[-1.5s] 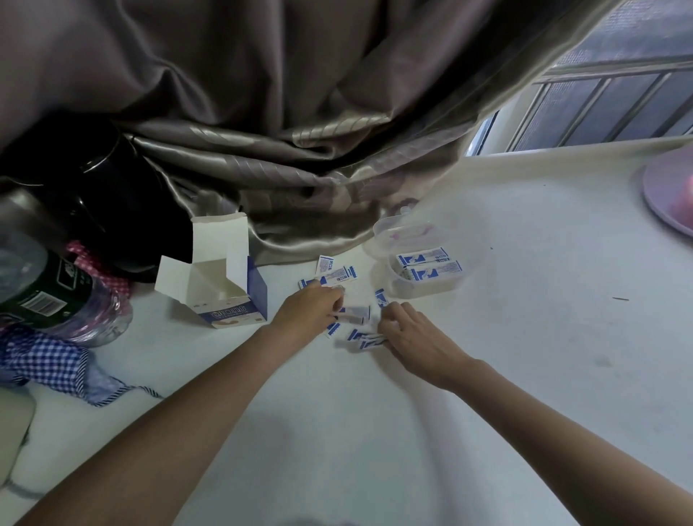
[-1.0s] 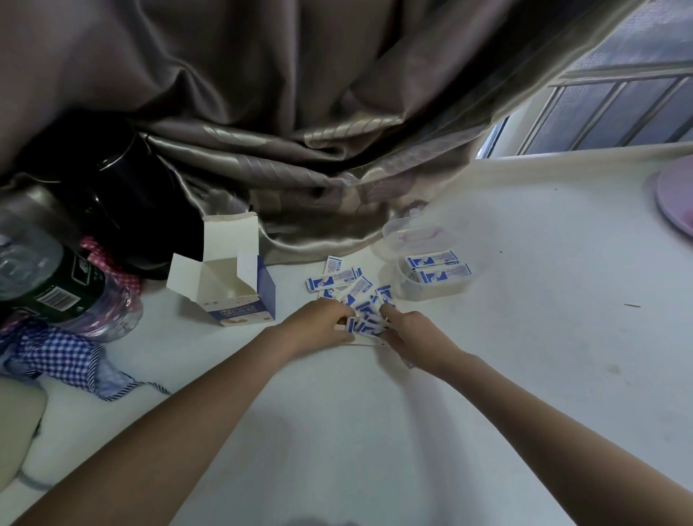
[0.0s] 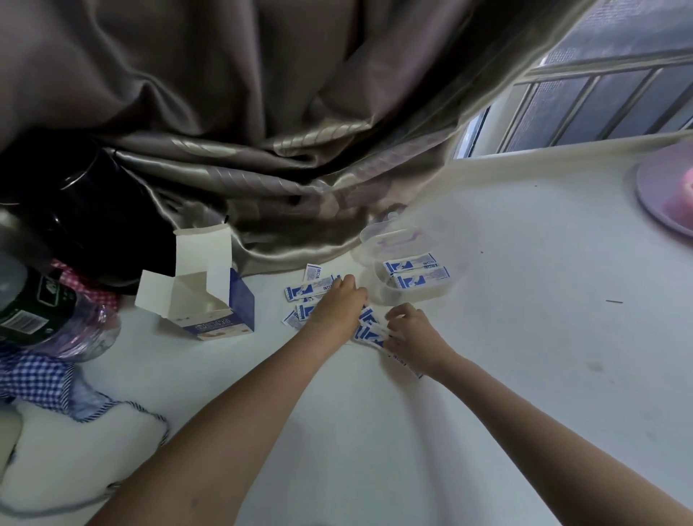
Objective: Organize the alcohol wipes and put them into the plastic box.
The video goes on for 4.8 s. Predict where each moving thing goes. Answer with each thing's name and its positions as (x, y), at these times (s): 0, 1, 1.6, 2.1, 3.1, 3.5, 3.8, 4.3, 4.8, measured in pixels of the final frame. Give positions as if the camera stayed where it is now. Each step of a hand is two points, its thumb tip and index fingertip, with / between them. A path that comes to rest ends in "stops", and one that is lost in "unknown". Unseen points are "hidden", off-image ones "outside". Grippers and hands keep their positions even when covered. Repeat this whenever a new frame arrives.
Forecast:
bunch of blue and white alcohol wipe packets: (375, 332) (388, 346) (401, 310) (410, 256) stops
bunch of blue and white alcohol wipe packets: (301, 313) (301, 313) (301, 313) (301, 313) (318, 328) (345, 329) (341, 321) (330, 339) (342, 350)
left hand: (345, 306)/(360, 296) (380, 352)/(375, 337) (381, 314)/(377, 314) (387, 250)/(385, 252) (314, 341)/(328, 313) (337, 340)/(337, 328) (337, 335)/(332, 326) (344, 337)/(321, 348) (333, 339)/(323, 340)
right hand: (385, 338)/(385, 335) (409, 346)/(408, 324) (430, 310)/(428, 317) (449, 242)/(444, 245) (347, 368)/(340, 344) (381, 357)/(382, 350) (363, 341)/(372, 339) (346, 342)/(344, 340) (369, 345)/(363, 342)

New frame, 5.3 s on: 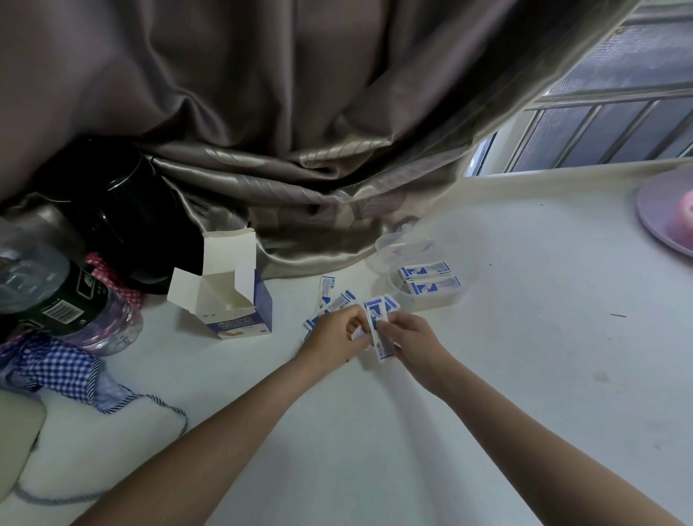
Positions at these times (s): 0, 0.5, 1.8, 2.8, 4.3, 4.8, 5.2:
bunch of blue and white alcohol wipe packets: (379, 323) (397, 276) (430, 285) stops
bunch of blue and white alcohol wipe packets: (335, 306) hidden hidden (358, 325) (368, 342) (353, 342) (323, 344)
left hand: (369, 334)/(367, 332) (396, 278)/(396, 269) (383, 265)/(384, 258) (353, 338)/(348, 337) (338, 322)/(342, 318) (325, 300)/(324, 297) (321, 319)/(325, 320)
right hand: (376, 325)/(378, 331) (407, 278)/(397, 273) (439, 265)/(442, 269) (362, 334)/(369, 325) (390, 345)/(386, 336) (371, 339)/(371, 345) (339, 337)/(330, 331)

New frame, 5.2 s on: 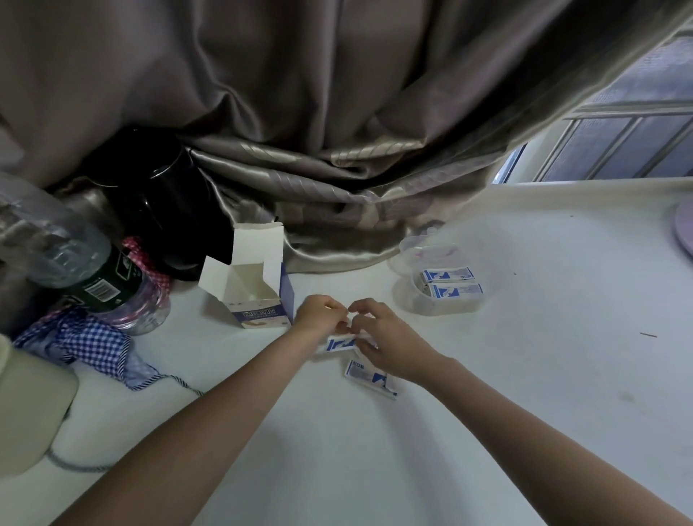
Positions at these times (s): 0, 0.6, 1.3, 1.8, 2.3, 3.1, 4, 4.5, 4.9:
bunch of blue and white alcohol wipe packets: (344, 341) (382, 369) (399, 322) (405, 348) (416, 335) (391, 336) (397, 344) (411, 347) (437, 278)
left hand: (342, 316)/(347, 317) (368, 378)/(369, 356) (394, 356)/(388, 346) (369, 349)/(366, 340) (378, 347)/(376, 351) (372, 324)/(369, 327) (396, 353)/(399, 328) (399, 348)/(403, 342) (414, 271)/(411, 269)
right hand: (361, 334)/(351, 328) (406, 363)/(395, 357) (413, 326)/(410, 324) (456, 399)/(437, 373) (433, 345)/(434, 350) (397, 341)/(387, 339) (444, 378)/(427, 358) (430, 352)/(431, 352) (462, 286)/(460, 284)

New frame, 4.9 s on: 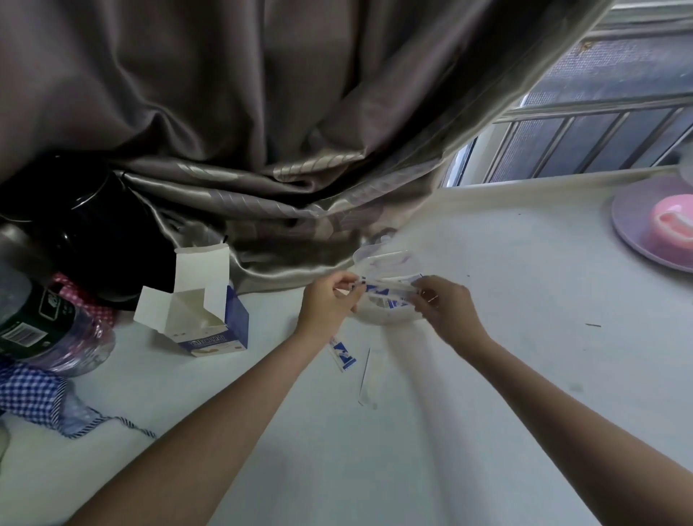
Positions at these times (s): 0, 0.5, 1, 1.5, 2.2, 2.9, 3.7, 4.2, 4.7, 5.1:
bunch of blue and white alcohol wipe packets: (386, 290) (403, 279) (402, 283) (399, 284) (399, 284) (399, 284) (399, 284) hidden hidden hidden
small stack of blue and white alcohol wipe packets: (341, 354) (341, 354) (341, 354) (341, 354) (337, 356) (339, 353) (340, 352) (386, 286) (406, 290) (407, 292)
left hand: (363, 284)/(360, 282) (376, 270)/(375, 264) (377, 268)/(370, 271) (371, 257)/(367, 267) (334, 353)/(335, 335) (331, 355)/(330, 342) (339, 356)/(339, 344) (362, 292)/(363, 281) (374, 283)/(377, 282) (363, 271)/(368, 265)
right hand: (411, 295)/(409, 293) (431, 265)/(428, 268) (434, 273)/(434, 271) (418, 261)/(416, 261) (377, 348)/(364, 348) (355, 358)/(353, 347) (359, 355)/(364, 352) (418, 277)/(409, 273) (430, 279)/(427, 271) (431, 249)/(428, 256)

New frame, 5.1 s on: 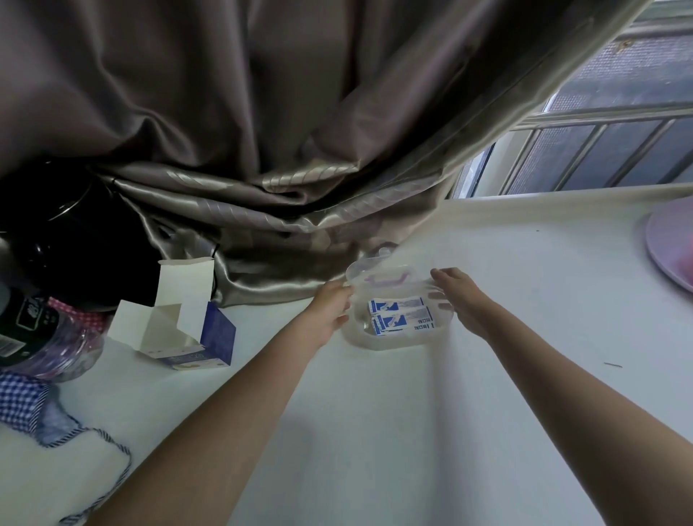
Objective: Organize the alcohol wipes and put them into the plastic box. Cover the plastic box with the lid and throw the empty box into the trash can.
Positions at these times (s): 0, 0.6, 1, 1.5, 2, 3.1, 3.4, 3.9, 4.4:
blue and white cardboard box: (182, 328) (182, 328) (182, 328) (182, 328) (182, 328) (182, 328) (178, 325) outside outside
left hand: (354, 291)/(361, 284) (373, 290)/(373, 290) (380, 290)/(375, 294) (355, 264)/(356, 275) (349, 250)/(357, 256) (379, 311)/(384, 306) (219, 320)/(217, 296) outside outside
right hand: (430, 270)/(429, 276) (412, 304)/(406, 297) (439, 300)/(434, 294) (452, 275)/(451, 279) (449, 247)/(440, 255) (426, 365)/(411, 313) (389, 371)/(402, 320) outside/(384, 522) outside

